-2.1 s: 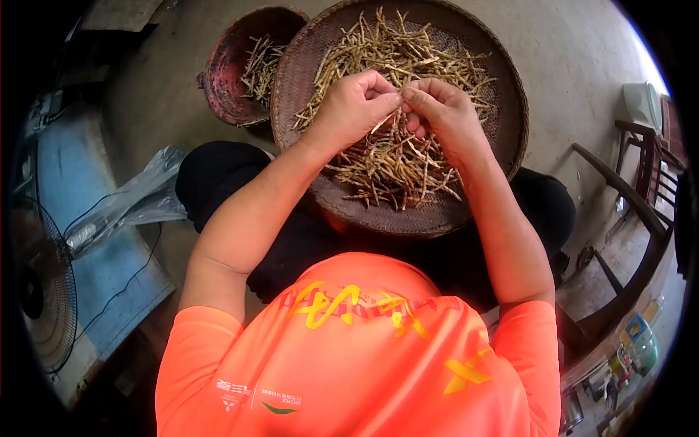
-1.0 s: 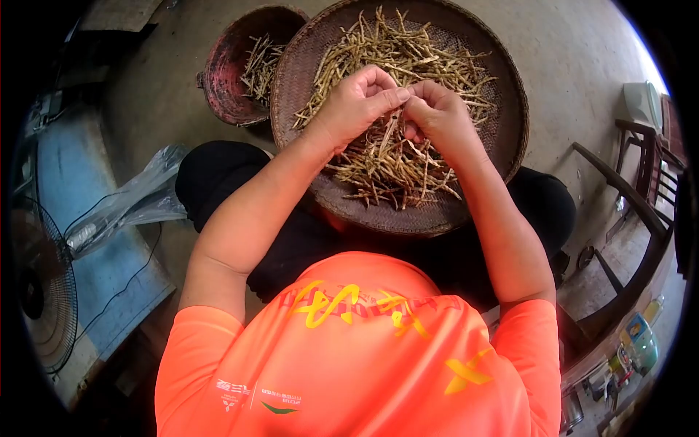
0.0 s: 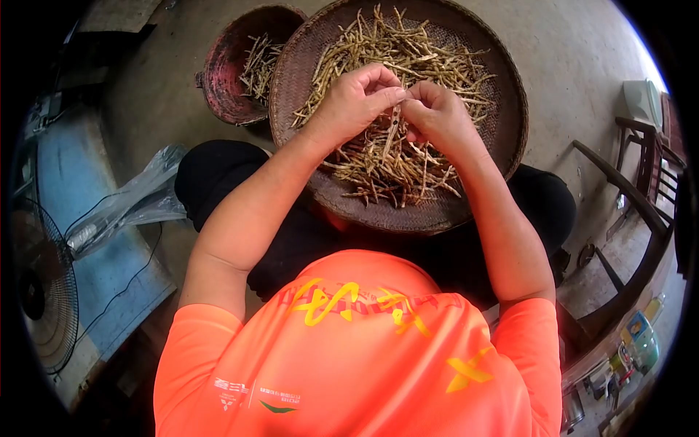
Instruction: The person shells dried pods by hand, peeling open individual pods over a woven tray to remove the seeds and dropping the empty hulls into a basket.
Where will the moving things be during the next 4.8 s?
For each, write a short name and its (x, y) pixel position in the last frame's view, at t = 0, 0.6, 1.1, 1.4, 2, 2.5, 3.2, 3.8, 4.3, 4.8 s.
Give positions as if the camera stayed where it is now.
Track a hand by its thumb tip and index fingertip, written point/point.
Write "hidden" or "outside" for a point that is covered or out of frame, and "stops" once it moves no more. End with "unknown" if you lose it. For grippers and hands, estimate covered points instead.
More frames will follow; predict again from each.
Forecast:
dried bean pod: (396, 115) (398, 109) (404, 110) (393, 109) (396, 101) (369, 73) hidden hidden hidden hidden
dried bean pod: hidden hidden hidden hidden hidden hidden hidden hidden (408, 197) (395, 205)
left hand: (401, 93)/(398, 90) (393, 92)/(397, 91) (404, 109)/(404, 114) (395, 101)/(397, 109) (391, 92)/(393, 91) (371, 84)/(375, 80) (312, 102)/(308, 99) (329, 129)/(328, 122) (405, 198)/(405, 195) (391, 208)/(390, 208)
right hand: (406, 102)/(406, 110) (406, 100)/(406, 105) (415, 92)/(412, 99) (404, 93)/(404, 99) (406, 91)/(406, 99) (395, 92)/(403, 99) (442, 71)/(445, 81) (457, 122)/(456, 128) (415, 187)/(414, 187) (397, 196)/(395, 199)

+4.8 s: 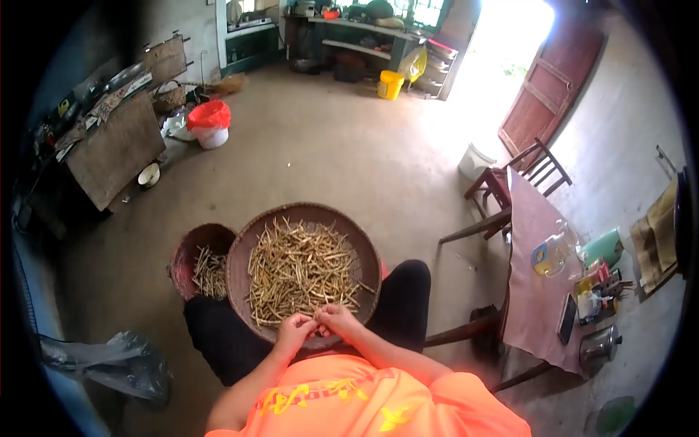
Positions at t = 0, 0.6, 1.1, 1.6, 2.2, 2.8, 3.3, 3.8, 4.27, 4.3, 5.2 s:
dried bean pod: (317, 320) (311, 318) (308, 317) (303, 319) (306, 314) (303, 313) (308, 317) (312, 316) (305, 309) (305, 309) (305, 315)
left hand: (315, 322)/(314, 323) (307, 316)/(307, 320) (305, 316)/(306, 319) (301, 315)/(302, 319) (303, 318)/(303, 322) (300, 314)/(300, 317) (305, 319)/(304, 322) stops

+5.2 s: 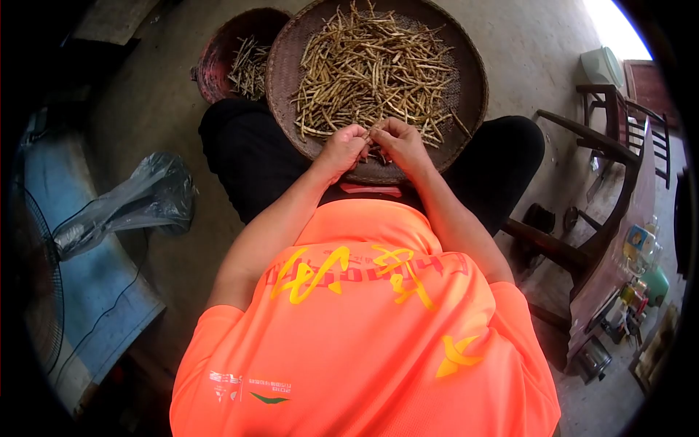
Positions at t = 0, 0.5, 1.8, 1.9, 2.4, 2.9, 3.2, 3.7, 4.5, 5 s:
dried bean pod: hidden hidden hidden hidden (366, 116) (372, 132) stops
left hand: (368, 139)/(370, 142) (363, 138)/(368, 148) (249, 43)/(255, 43) (287, 60)/(293, 61) (362, 110)/(366, 111) (369, 130)/(371, 132) (370, 133)/(371, 136) (371, 133)/(371, 140) (365, 133)/(372, 137) (365, 135)/(369, 134)
right hand: (373, 131)/(374, 134) (378, 127)/(378, 131) (375, 85)/(385, 82) (372, 86)/(384, 83) (369, 126)/(379, 125) (377, 123)/(375, 126) (376, 124)/(376, 130) (377, 128)/(375, 133) (378, 126)/(375, 130) (373, 124)/(372, 128)

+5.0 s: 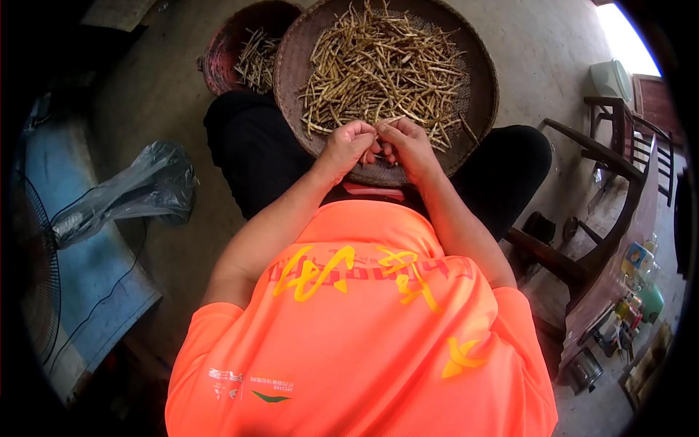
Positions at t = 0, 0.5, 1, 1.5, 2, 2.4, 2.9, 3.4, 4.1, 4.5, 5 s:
dried bean pod: (378, 131) (379, 132) (381, 130) (382, 126) (381, 127) (385, 124) (396, 114) (401, 111) (385, 120) stops
right hand: (382, 126)/(381, 130) (386, 121)/(382, 125) (389, 119)/(384, 121) (390, 118)/(385, 118) (387, 120)/(383, 120) (391, 118)/(387, 117) (395, 115)/(391, 114) (400, 111)/(395, 111) (387, 120)/(384, 117) (391, 117)/(389, 115) (393, 115)/(389, 113)

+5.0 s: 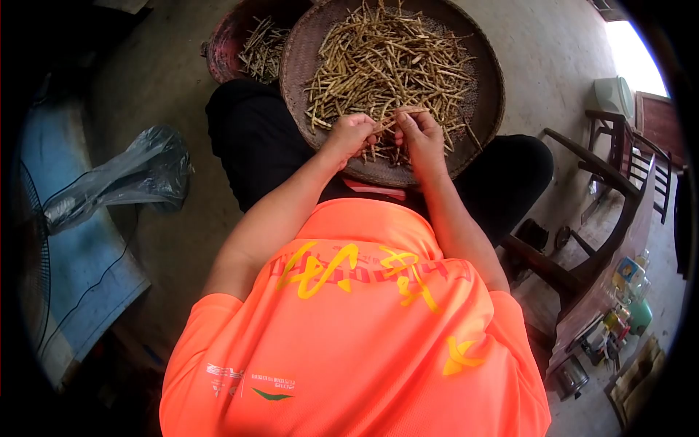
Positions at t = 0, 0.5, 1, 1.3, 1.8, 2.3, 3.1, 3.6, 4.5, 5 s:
dried bean pod: (391, 121) (388, 121) (383, 128) (388, 130) (386, 129) (378, 123) (370, 144) (383, 132) (377, 129) (372, 135)
right hand: (401, 115)/(397, 113) (392, 122)/(389, 120) (384, 129)/(385, 135) (385, 135)/(390, 139) (386, 138)/(389, 144) (397, 132)/(398, 136) (386, 124)/(383, 128) (394, 124)/(391, 117) (385, 127)/(389, 121) (406, 120)/(404, 114)

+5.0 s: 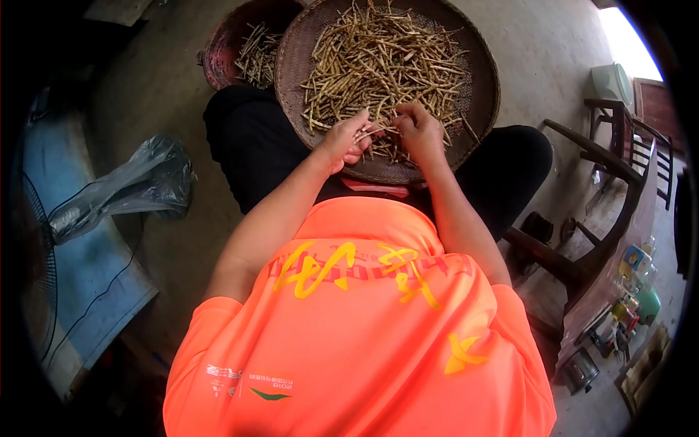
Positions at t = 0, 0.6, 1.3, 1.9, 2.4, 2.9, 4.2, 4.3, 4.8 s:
dried bean pod: (367, 133) (361, 126) (386, 129) (346, 91) hidden hidden hidden hidden hidden
left hand: (367, 118)/(379, 135) (346, 98)/(372, 127) (384, 128)/(386, 139) (346, 94)/(348, 100) (268, 34)/(253, 22) (345, 97)/(336, 92) (375, 125)/(375, 127) (375, 126)/(374, 129) (373, 126)/(374, 133)
right hand: (400, 116)/(398, 111) (376, 125)/(377, 115) (383, 130)/(393, 131) (376, 124)/(389, 120) (385, 120)/(395, 123) (389, 120)/(396, 121) (382, 118)/(380, 122) (382, 119)/(379, 123) (379, 122)/(379, 129)

